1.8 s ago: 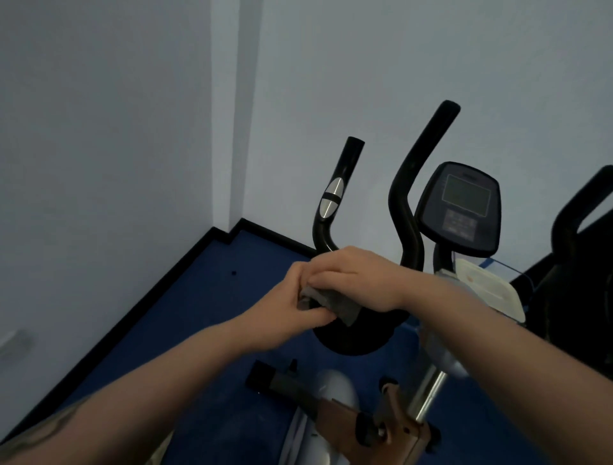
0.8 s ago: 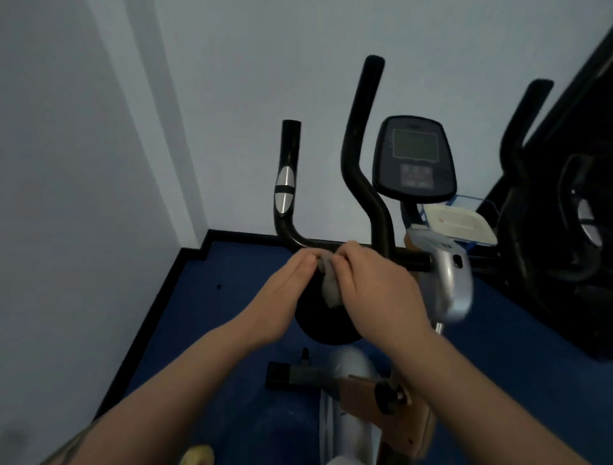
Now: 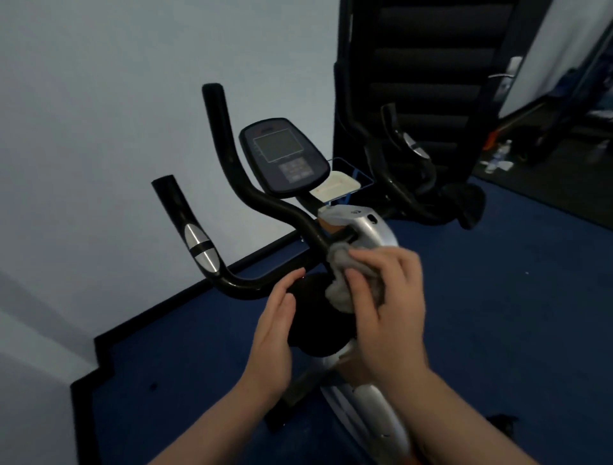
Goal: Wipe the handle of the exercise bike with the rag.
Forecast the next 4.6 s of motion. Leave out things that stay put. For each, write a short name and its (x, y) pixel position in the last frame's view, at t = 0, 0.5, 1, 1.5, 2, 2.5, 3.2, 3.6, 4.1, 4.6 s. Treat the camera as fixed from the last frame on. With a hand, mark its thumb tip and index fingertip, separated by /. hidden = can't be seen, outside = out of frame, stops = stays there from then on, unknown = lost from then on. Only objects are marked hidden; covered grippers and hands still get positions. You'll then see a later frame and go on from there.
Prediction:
gray cleaning rag: (345, 276) (313, 295) (321, 270) (323, 281) (321, 288) (301, 235) (293, 265) (291, 267) (282, 271) (255, 300)
left hand: (292, 292)/(311, 269) (282, 297)/(304, 273) (283, 294)/(306, 272) (281, 294)/(303, 274) (285, 299)/(300, 275) (264, 266)/(273, 251) (254, 268)/(252, 248) (255, 269)/(251, 249) (240, 268)/(234, 245) (218, 262)/(220, 230)
right hand: (349, 273)/(348, 255) (315, 285)/(305, 269) (331, 265)/(329, 248) (324, 270)/(321, 272) (322, 271)/(322, 275) (294, 223)/(284, 216) (303, 268)/(283, 260) (301, 272)/(273, 261) (281, 282)/(263, 269) (238, 299)/(247, 290)

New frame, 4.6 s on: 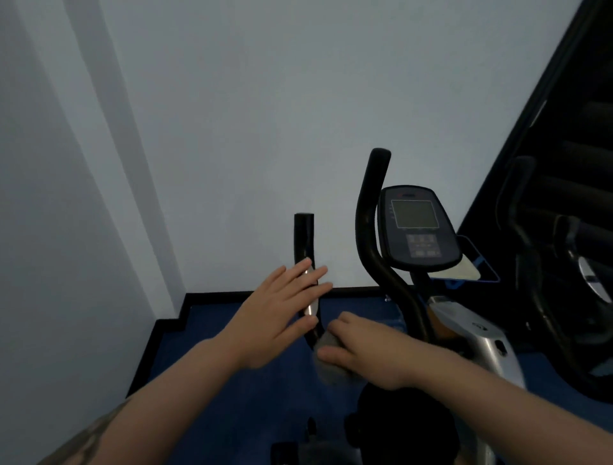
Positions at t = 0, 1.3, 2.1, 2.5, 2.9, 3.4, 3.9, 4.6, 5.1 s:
gray cleaning rag: (331, 364) (304, 279) (327, 357) (359, 356) (409, 277) (385, 248) (378, 193) (348, 223) (365, 244)
left hand: (317, 312)/(331, 280) (303, 234)/(315, 206) (322, 281)/(324, 250) (340, 315)/(336, 277) (333, 271)/(326, 238) (334, 249)/(319, 207) (331, 248)/(316, 211) (335, 248)/(319, 209) (332, 260)/(322, 220)
right hand: (317, 356)/(328, 348) (306, 232)/(301, 243) (301, 311)/(302, 306) (357, 367)/(357, 352) (386, 257)/(383, 231) (393, 247)/(383, 228) (389, 204)/(380, 187) (354, 228)/(344, 227) (376, 262)/(360, 257)

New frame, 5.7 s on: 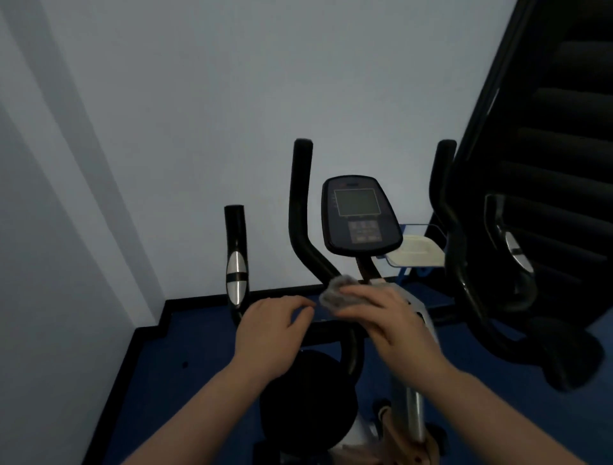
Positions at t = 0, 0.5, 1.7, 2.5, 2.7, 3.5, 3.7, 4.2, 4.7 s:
gray cleaning rag: (338, 294) (354, 348) (361, 289) (364, 322) (364, 322) (360, 314) (363, 320) (362, 319) (359, 317)
left hand: (310, 301)/(317, 295) (302, 313)/(312, 311) (310, 331)/(317, 287) (310, 320)/(315, 297) (311, 317)/(315, 301) (307, 312)/(309, 312) (315, 312)/(314, 312) (322, 318)/(311, 321) (324, 319)/(310, 326)
right hand: (360, 321)/(334, 314) (363, 380)/(336, 361) (370, 297)/(358, 274) (372, 320)/(354, 300) (370, 316)/(356, 306) (367, 308)/(354, 304) (373, 322)/(358, 302) (367, 312)/(352, 303) (366, 311)/(354, 309)

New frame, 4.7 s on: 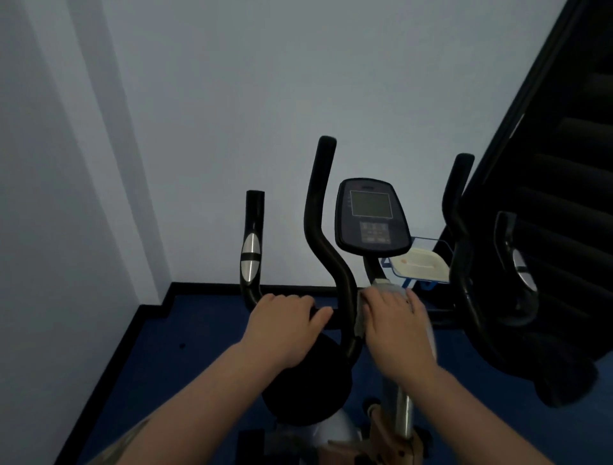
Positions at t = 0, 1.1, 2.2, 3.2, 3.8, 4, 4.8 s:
gray cleaning rag: (361, 309) (295, 310) (263, 312) (285, 286) (159, 367) (68, 419) outside
left hand: (328, 305)/(313, 312) (268, 312)/(280, 280) (242, 268)/(264, 247) (244, 274)/(257, 257) (131, 347)/(129, 358) (61, 351)/(50, 371) outside
right hand: (369, 303)/(358, 301) (282, 317)/(269, 293) (253, 297)/(263, 291) (287, 268)/(281, 261) (201, 331)/(210, 318) (168, 378)/(174, 359) outside

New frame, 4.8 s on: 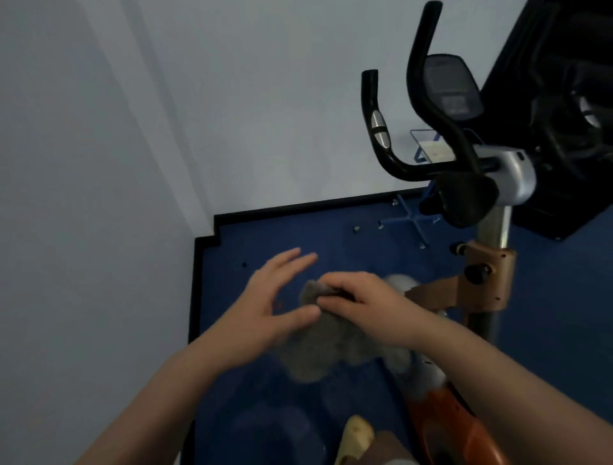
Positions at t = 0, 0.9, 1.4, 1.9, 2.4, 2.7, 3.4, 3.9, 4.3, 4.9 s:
gray cleaning rag: (330, 340) (310, 334) (337, 354) (335, 334) (361, 337) (345, 335) (327, 359) (372, 342) (391, 351) outside
left hand: (319, 310)/(320, 261) (286, 288)/(273, 289) (335, 328)/(343, 316) (322, 335)/(307, 288) (359, 365)/(360, 352) (332, 347)/(344, 346) (332, 337)/(342, 325) (353, 317)/(369, 312) (375, 320)/(391, 326) (362, 414)/(370, 408)
right hand: (315, 297)/(315, 306) (372, 314)/(381, 324) (345, 294)/(332, 307) (329, 296)/(328, 307) (360, 247)/(349, 247) (361, 261)/(348, 261) (348, 338)/(340, 297) (395, 327)/(407, 333) (409, 341)/(395, 310) outside

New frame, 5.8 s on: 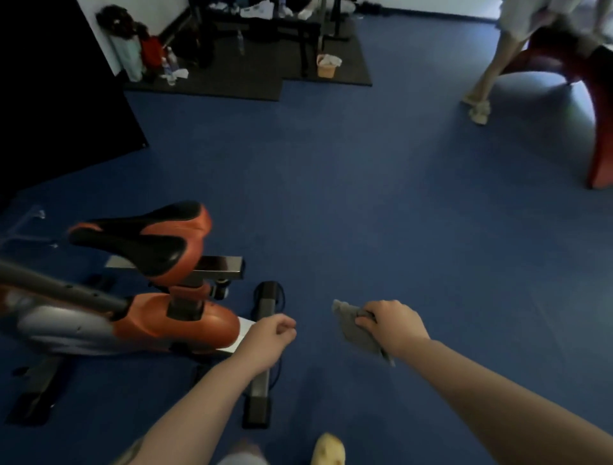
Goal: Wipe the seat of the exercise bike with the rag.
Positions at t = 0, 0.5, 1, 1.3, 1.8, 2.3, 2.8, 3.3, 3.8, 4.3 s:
gray cleaning rag: (356, 330) (351, 240) (328, 165) (299, 126) (228, 107) (145, 96) (43, 78) outside outside outside
left hand: (293, 331)/(297, 325) (309, 246)/(310, 243) (294, 173)/(293, 173) (270, 149)/(271, 150) (214, 149)/(212, 151) (138, 129)/(137, 131) (65, 110)/(65, 115) outside outside outside
right hand: (359, 313)/(367, 322) (351, 226)/(357, 233) (325, 154)/(332, 158) (296, 118)/(302, 123) (220, 99)/(228, 102) (135, 88)/(144, 93) (31, 73)/(40, 77) outside outside outside

